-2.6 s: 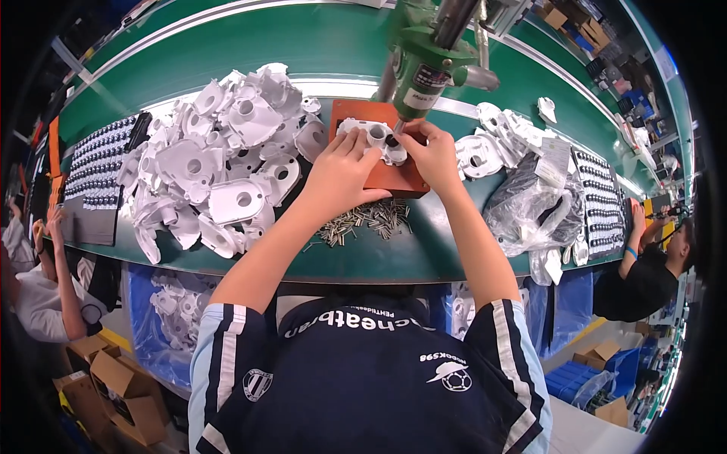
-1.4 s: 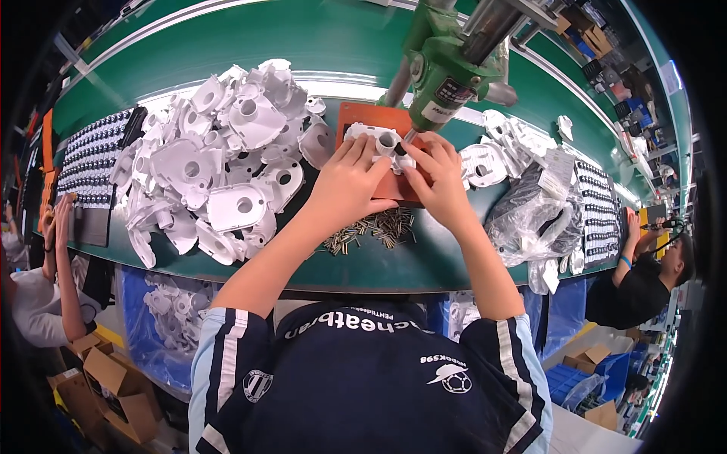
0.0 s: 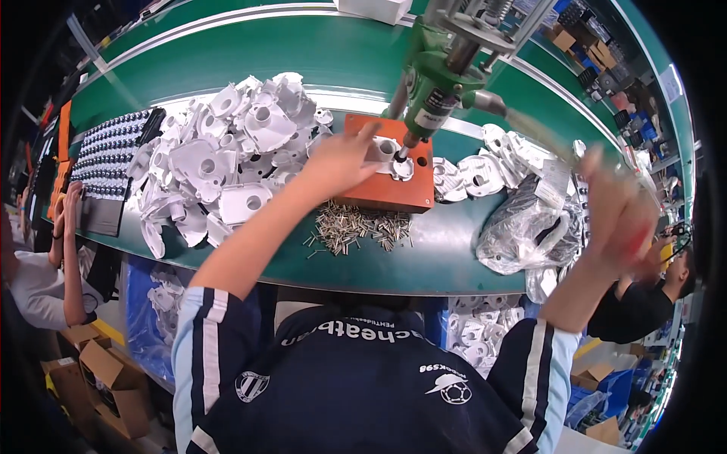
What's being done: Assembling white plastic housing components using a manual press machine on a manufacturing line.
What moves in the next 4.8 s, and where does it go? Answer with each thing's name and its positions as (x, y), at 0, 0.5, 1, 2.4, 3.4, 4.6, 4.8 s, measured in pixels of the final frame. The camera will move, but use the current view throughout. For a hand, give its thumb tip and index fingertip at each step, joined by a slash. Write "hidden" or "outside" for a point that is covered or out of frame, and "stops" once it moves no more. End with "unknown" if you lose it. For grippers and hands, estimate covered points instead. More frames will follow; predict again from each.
white plastic housing: (383, 154) (381, 149) (360, 106) (511, 108) stops
white plastic housing: hidden hidden hidden (387, 168) (402, 149) (380, 153) (381, 152)
metal press lever: (557, 145) (495, 68) stops
small black cap: hidden hidden hidden hidden (556, 221) (402, 153) (403, 154)
left hand: (380, 168)/(368, 139) (385, 148)/(399, 124) (361, 116)/(362, 89) (377, 185)/(360, 151) (396, 164)/(412, 153) (391, 204)/(385, 167) (389, 203)/(389, 159)
right hand: (628, 226)/(626, 202) (523, 91)/(509, 83) (439, 190)/(444, 166) (440, 209)/(462, 174) (541, 225)/(547, 224) (406, 167)/(404, 155) (399, 184)/(401, 159)

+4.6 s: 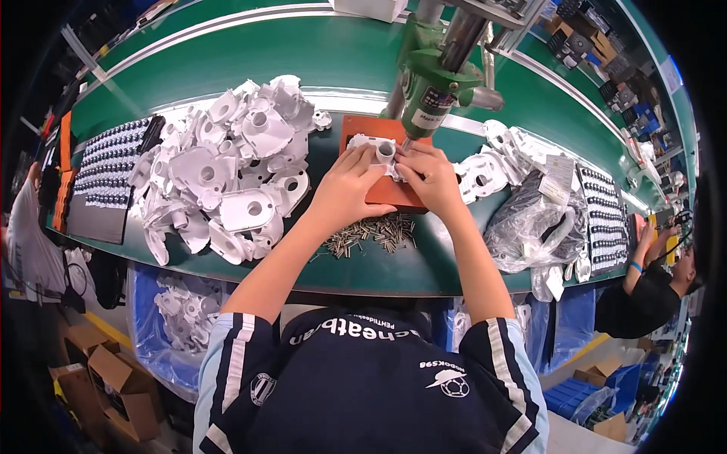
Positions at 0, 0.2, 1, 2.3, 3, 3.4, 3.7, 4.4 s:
small metal pin: hidden hidden (407, 242) (406, 151) stops
right hand: (402, 167)/(400, 154) (396, 184)/(397, 159) (415, 246)/(418, 241) (417, 157)/(418, 152) (400, 146)/(401, 146) (407, 151)/(407, 149) (408, 149)/(406, 148) (406, 159)/(406, 154)

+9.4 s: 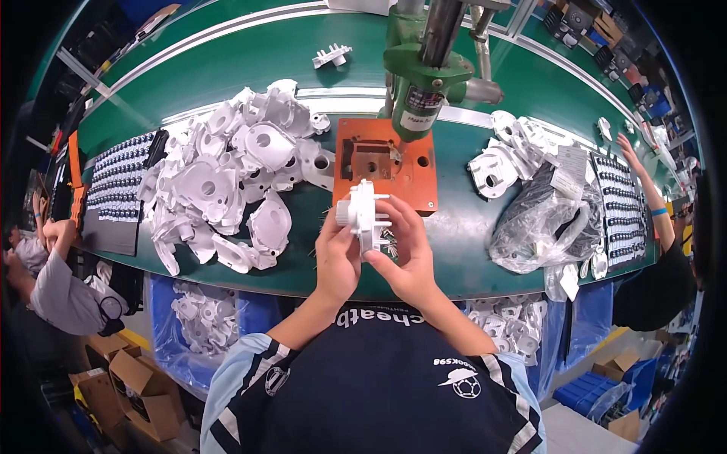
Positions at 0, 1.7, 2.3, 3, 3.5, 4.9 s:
white plastic housing: (356, 213) (375, 160) stops
left hand: (346, 224)/(351, 192) (345, 287)/(349, 281) (367, 327)/(370, 326) (372, 315)/(378, 311) (366, 326)/(378, 310) (281, 315)/(269, 311)
right hand: (365, 256)/(389, 196) (414, 304)/(415, 298) (377, 306)/(373, 293) (361, 317)/(355, 303) (365, 320)/(358, 305) (461, 323)/(464, 324)

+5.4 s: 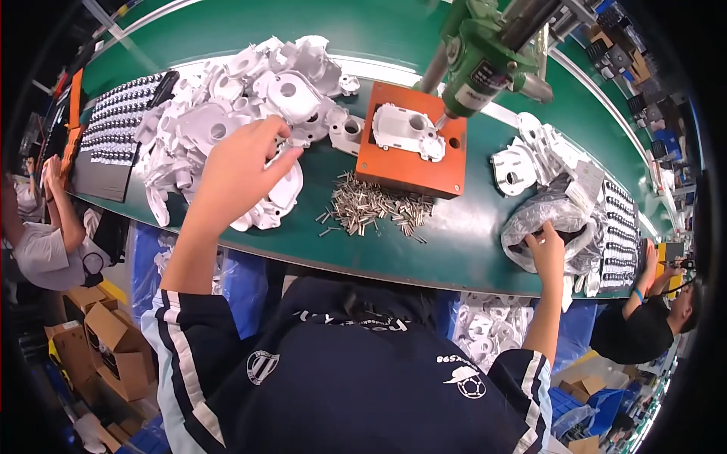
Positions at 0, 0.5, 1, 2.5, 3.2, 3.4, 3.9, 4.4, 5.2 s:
white plastic housing: (282, 185) (286, 168) (319, 176) (338, 134) (316, 163) (316, 165) (306, 167) stops
small black cap: hidden hidden hidden hidden (537, 235) (532, 228) (516, 203) (438, 127) (440, 129)
left hand: (295, 156)/(282, 139) (277, 149)/(282, 126) (307, 176)/(313, 150) (328, 163)/(343, 134) (314, 183)/(333, 165) (315, 187)/(328, 169) (393, 183)/(393, 147) (424, 170)/(425, 124) (434, 170)/(435, 127)
right hand: (529, 235)/(540, 232) (542, 230)/(548, 225) (496, 171)/(519, 157) (493, 226)/(490, 215) (531, 236)/(537, 233) (532, 238)/(538, 238) (520, 209)/(524, 208) (444, 127)/(441, 122) (465, 204)/(469, 198)

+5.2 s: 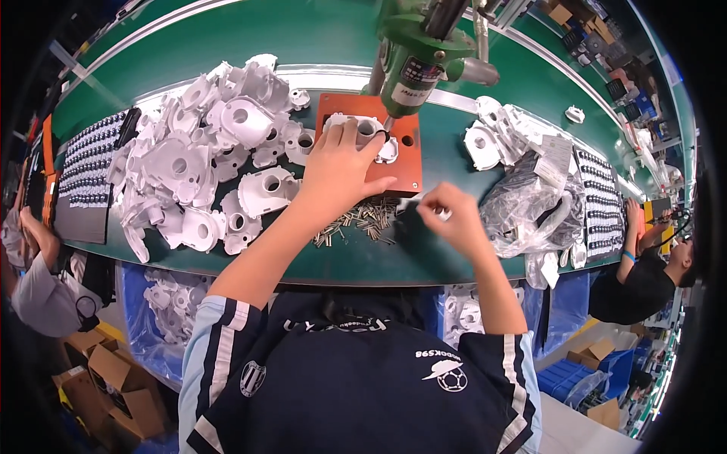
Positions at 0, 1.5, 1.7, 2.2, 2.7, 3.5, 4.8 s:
white plastic housing: (360, 135) (353, 135) (355, 133) (353, 137) (352, 139) (343, 112) hidden
metal press lever: (482, 34) (482, 34) (482, 34) (488, 35) (548, 133) (464, 27) (464, 27)
small metal pin: (433, 211) (383, 125) (382, 125) hidden hidden hidden hidden
left hand: (383, 178)/(378, 134) (368, 182)/(363, 146) (368, 180)/(354, 135) (371, 184)/(360, 151) (366, 185)/(354, 150) (356, 117)/(368, 87) (257, 175)/(261, 156)
right hand: (421, 206)/(425, 199) (382, 135)/(384, 127) (386, 151)/(380, 133) outside (536, 240)/(552, 219) (526, 96)/(522, 73) (553, 185)/(555, 182)

